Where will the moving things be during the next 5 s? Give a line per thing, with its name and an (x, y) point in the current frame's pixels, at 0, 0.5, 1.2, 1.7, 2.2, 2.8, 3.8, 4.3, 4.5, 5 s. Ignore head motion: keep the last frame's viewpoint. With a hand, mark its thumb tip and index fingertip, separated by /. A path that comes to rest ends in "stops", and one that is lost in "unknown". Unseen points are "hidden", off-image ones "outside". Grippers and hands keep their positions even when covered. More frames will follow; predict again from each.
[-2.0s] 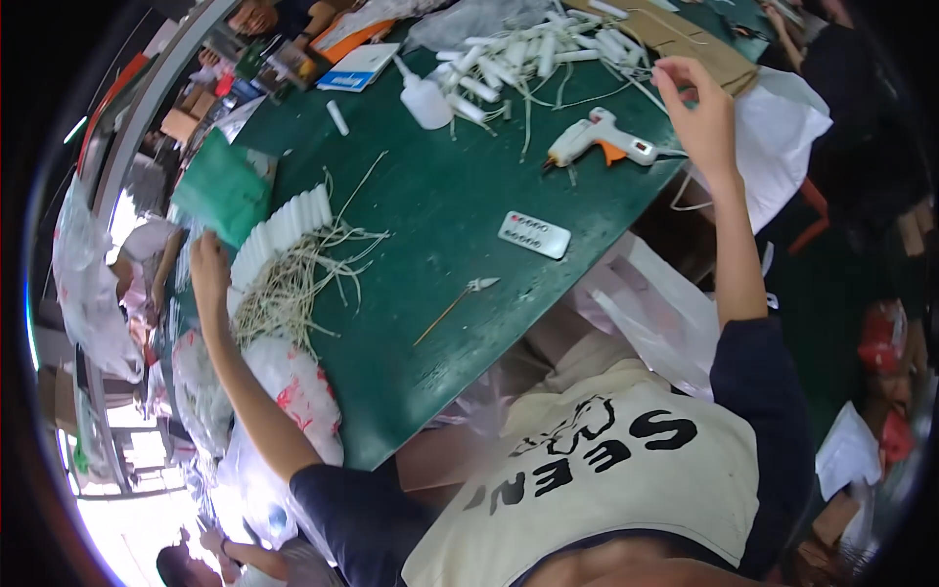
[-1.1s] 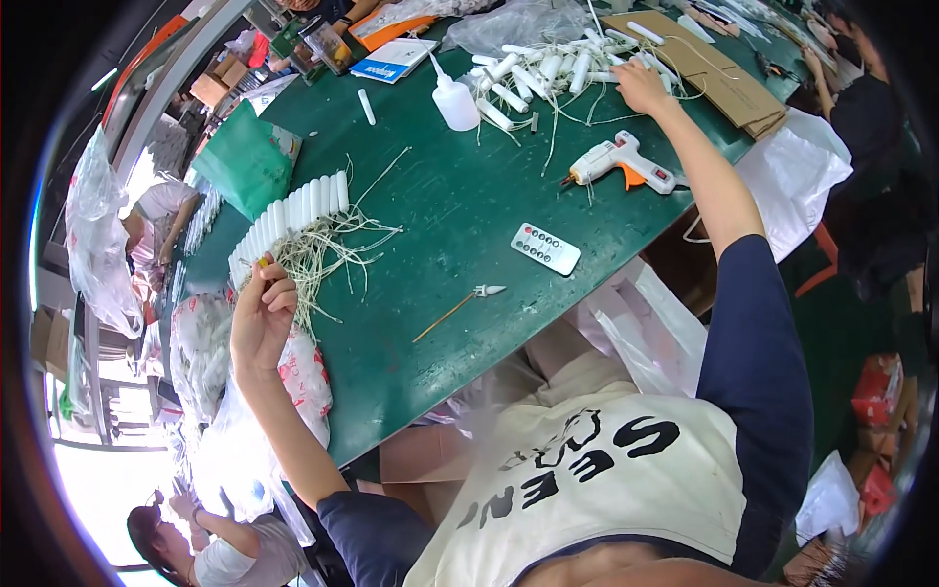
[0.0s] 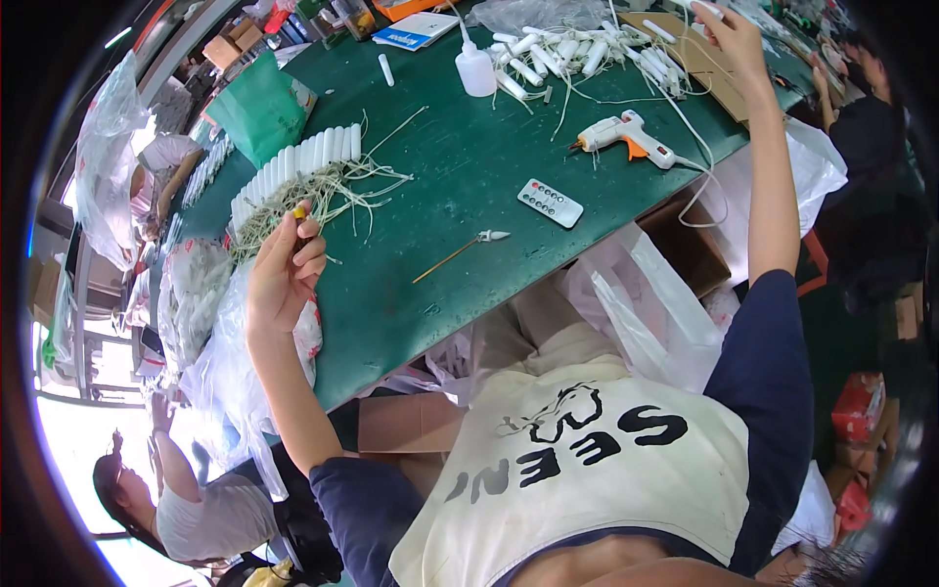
wooden stick with white flame tip: (459, 252) (459, 252) (459, 252) (459, 252) (462, 248) (464, 243) (504, 252) (494, 245) (498, 251) (488, 255)
pair of yellow batteries: (299, 217) (390, 207) (460, 226) (466, 228) (490, 216) (512, 205) hidden hidden hidden hidden
white LED candle tube with wire: (706, 9) (543, 197) (496, 240) (500, 236) (506, 240) (533, 222) (529, 243) (516, 254) (518, 259) (507, 265)
left hand: (287, 212)/(309, 204) (388, 202)/(408, 202) (454, 227)/(460, 211) (436, 237)/(478, 190) (458, 251)/(505, 185) (458, 245)/(446, 239) (507, 237)/(525, 232) (485, 240)/(511, 233) (487, 250)/(513, 246) (479, 256)/(503, 253)
right hand: (697, 15)/(694, 15) (563, 168)/(529, 175) (490, 257)/(471, 235) (498, 259)/(479, 228) (504, 250)/(486, 215) (524, 235)/(510, 203) (527, 259)/(532, 217) (549, 194)/(551, 176) (542, 196)/(555, 167) (539, 195)/(541, 186)

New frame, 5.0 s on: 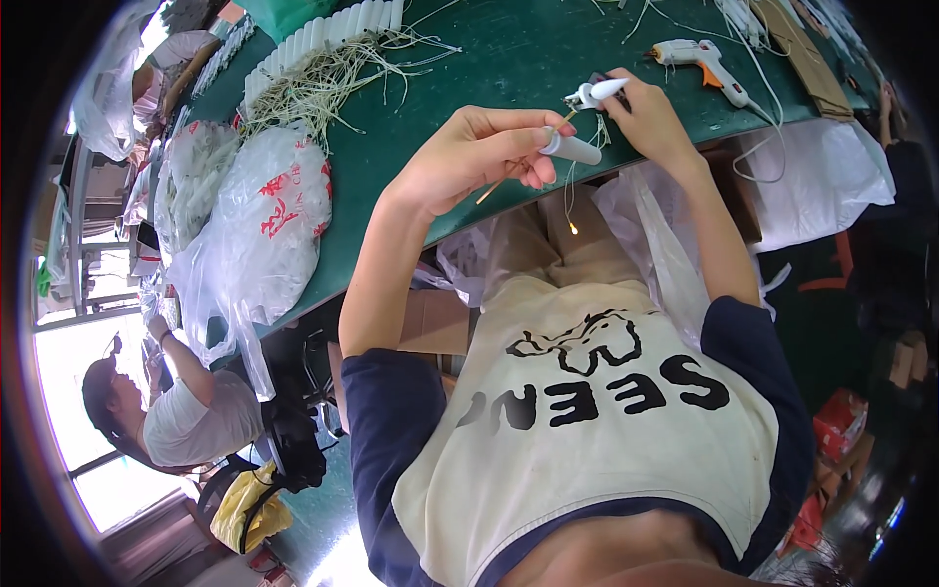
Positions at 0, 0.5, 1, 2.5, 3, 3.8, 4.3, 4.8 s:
white remote control: (612, 92) (611, 112) (608, 82) (624, 97) stops
wooden stick with white flame tip: (552, 132) (540, 131) (539, 132) (503, 102) stops
pair of yellow batteries: hidden hidden hidden hidden (543, 126) (516, 106) (418, 83) hidden
white LED candle tube with wire: (571, 148) (562, 144) (561, 146) (591, 113) (589, 109) (580, 77) (475, 81) (353, 40)
left hand: (542, 131)/(566, 136) (529, 129)/(556, 130) (534, 131)/(556, 132) (555, 69)/(590, 102) (547, 78)/(566, 111) (517, 78)/(535, 120) (457, 69)/(480, 64) (318, 29)/(354, 22)
right hand: (603, 93)/(605, 86) (608, 93)/(616, 112) (603, 78)/(618, 69) (621, 108)/(598, 87) (625, 105)/(603, 81) (607, 80)/(589, 51) (515, 162)/(504, 47) (522, 107)/(505, 52)

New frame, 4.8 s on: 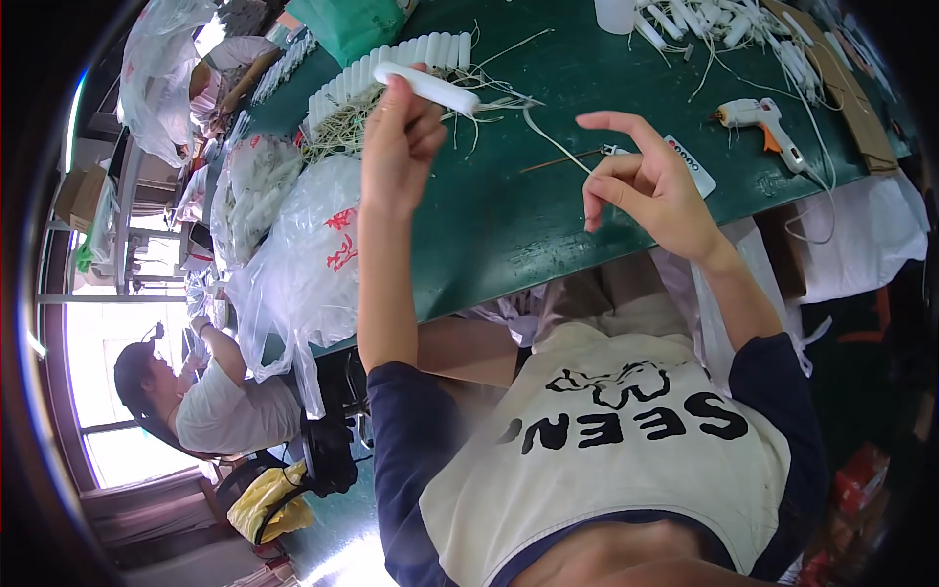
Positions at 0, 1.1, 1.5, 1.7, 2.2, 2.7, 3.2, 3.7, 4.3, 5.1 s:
pair of yellow batteries: hidden hidden hidden hidden hidden (399, 68) (407, 99) (410, 119) (418, 131) (460, 132)
white LED candle tube with wire: (427, 88) (384, 64) (379, 61) (388, 56) (381, 60) hidden hidden hidden hidden hidden
white LED candle tube with wire: hidden hidden hidden hidden hidden hidden hidden (811, 86) (824, 58) hidden
left hand: (390, 74)/(427, 68) (401, 53)/(373, 52) (395, 60)/(368, 52) (399, 58)/(373, 52) (386, 55)/(366, 57) (395, 51)/(411, 51) (400, 85)/(421, 83) (405, 102)/(426, 100) (413, 115)/(434, 111) (465, 132)/(481, 120)
right hand: (597, 185)/(583, 122) (631, 198)/(626, 187) (633, 210)/(626, 201) (655, 216)/(649, 205) (780, 160)/(775, 153) (809, 79)/(814, 69) (792, 91)/(799, 79) (805, 88)/(813, 90) (815, 50)/(815, 54) unknown

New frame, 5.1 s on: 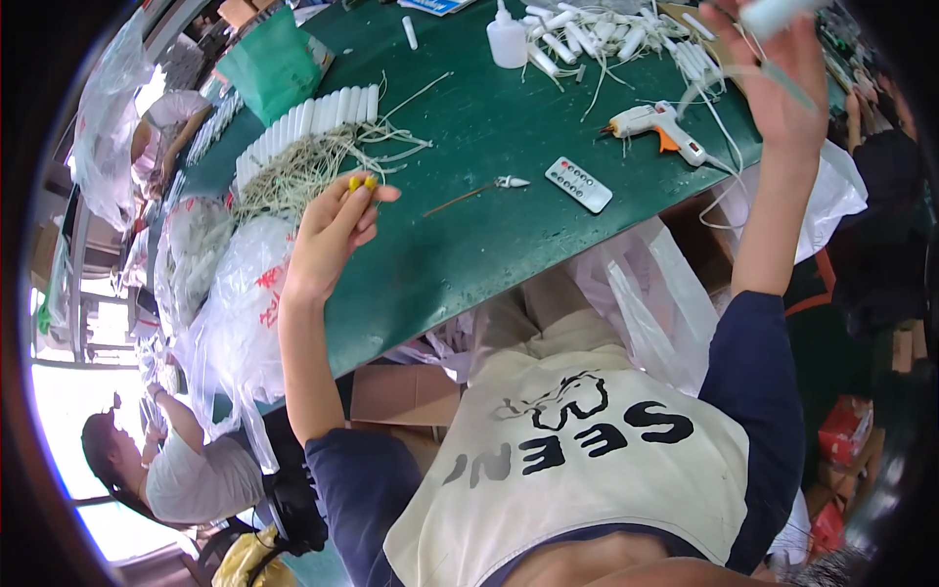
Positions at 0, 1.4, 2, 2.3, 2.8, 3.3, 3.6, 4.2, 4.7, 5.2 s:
wooden stick with white flame tip: (474, 192) (474, 192) (475, 190) (476, 189) (476, 187) (488, 170) (526, 197) (522, 208) (515, 224) (527, 269)
pair of yellow batteries: (361, 185) (474, 201) (488, 209) (495, 205) (504, 200) (516, 200) (525, 198) hidden hidden hidden
white LED candle tube with wire: (775, 13) (511, 227) (514, 223) (520, 230) (527, 220) (535, 220) (543, 217) (541, 227) (526, 248) (522, 286)
left hand: (364, 185)/(379, 171) (467, 200)/(474, 183) (445, 224)/(504, 182) (455, 235)/(527, 187) (466, 192)/(461, 180) (473, 180)/(466, 185) (507, 196)/(510, 201) (518, 206)/(544, 208) (506, 224)/(529, 225) (510, 274)/(527, 275)
right hand: (805, 15)/outside (514, 253)/(495, 229) (521, 250)/(506, 223) (524, 248)/(514, 220) (530, 241)/(521, 216) (540, 242)/(530, 217) (545, 239)/(533, 209) (544, 246)/(536, 214) (574, 173)/(577, 151) (558, 182)/(571, 156)

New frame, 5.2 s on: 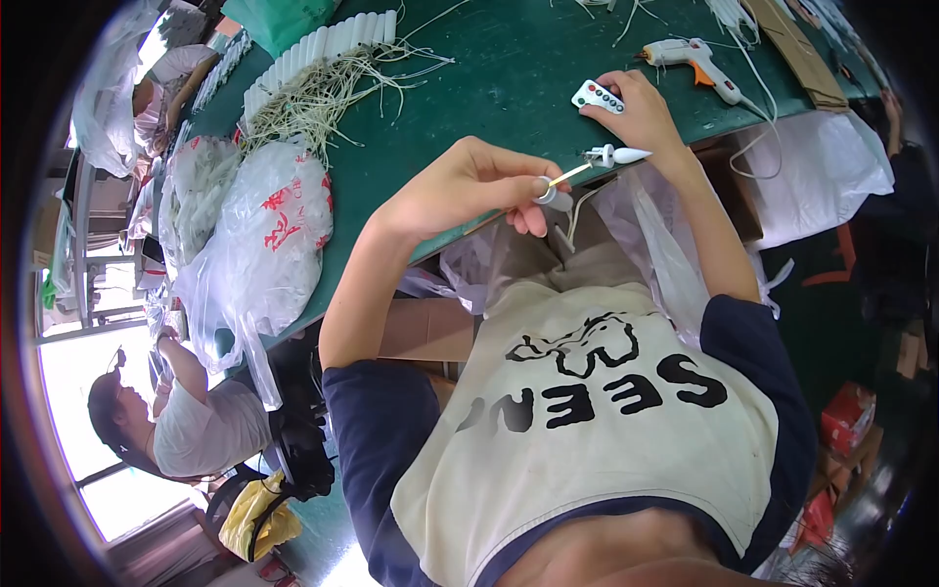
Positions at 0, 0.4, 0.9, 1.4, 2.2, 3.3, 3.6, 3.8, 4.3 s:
white remote control: (602, 101) (617, 106) (624, 135) (585, 89) stops
wooden stick with white flame tip: (560, 179) (510, 195) (506, 217) (509, 195) (506, 152) (480, 108) stops
white LED candle tube with wire: (555, 197) (503, 216) (499, 235) (506, 217) (519, 181) (557, 139) (552, 135) (568, 129) (562, 128)
left hand: (543, 181)/(561, 187) (491, 204)/(512, 205) (489, 221)/(506, 227) (492, 200)/(508, 209) (492, 155)/(515, 164) (487, 76)/(529, 108) (518, 93)/(551, 130) (518, 107)/(537, 141) (509, 102)/(533, 133)
right hand: (590, 105)/(604, 81) (609, 94)/(606, 95) (611, 119)/(629, 143) (577, 77)/(590, 85) (554, 202)/(526, 175) (586, 144)/(569, 119) (592, 131)/(566, 109) (606, 128)/(583, 103) (602, 123)/(578, 99)

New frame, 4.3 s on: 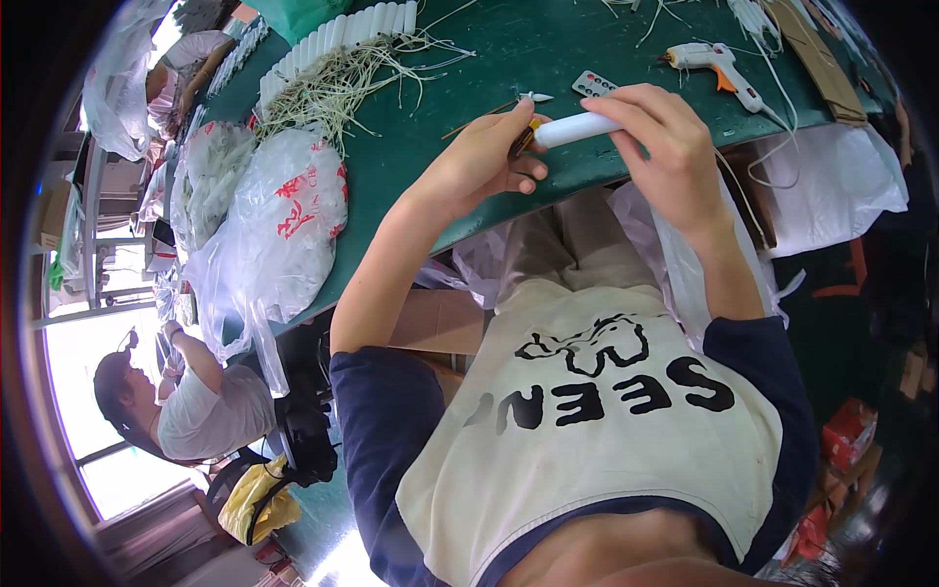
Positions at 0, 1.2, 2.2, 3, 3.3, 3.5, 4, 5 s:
pair of yellow batteries: (525, 138) (370, 63) (323, 11) (376, 68) (371, 89) (365, 94) (373, 99) (380, 107)
white LED candle tube with wire: (582, 128) (418, 56) (337, 27) hidden hidden hidden hidden hidden
left hand: (530, 98)/(552, 131) (406, 55)/(412, 59) (346, 3)/(319, 19) (365, 35)/(381, 71) (363, 58)/(377, 92) (358, 63)/(373, 97) (368, 69)/(380, 103) (369, 76)/(388, 104)
right hand: (623, 125)/(599, 99) (511, 102)/(519, 61) (621, 88)/(619, 92) (731, 12)/outside outside (697, 2)/outside (705, 8)/(700, 4) outside

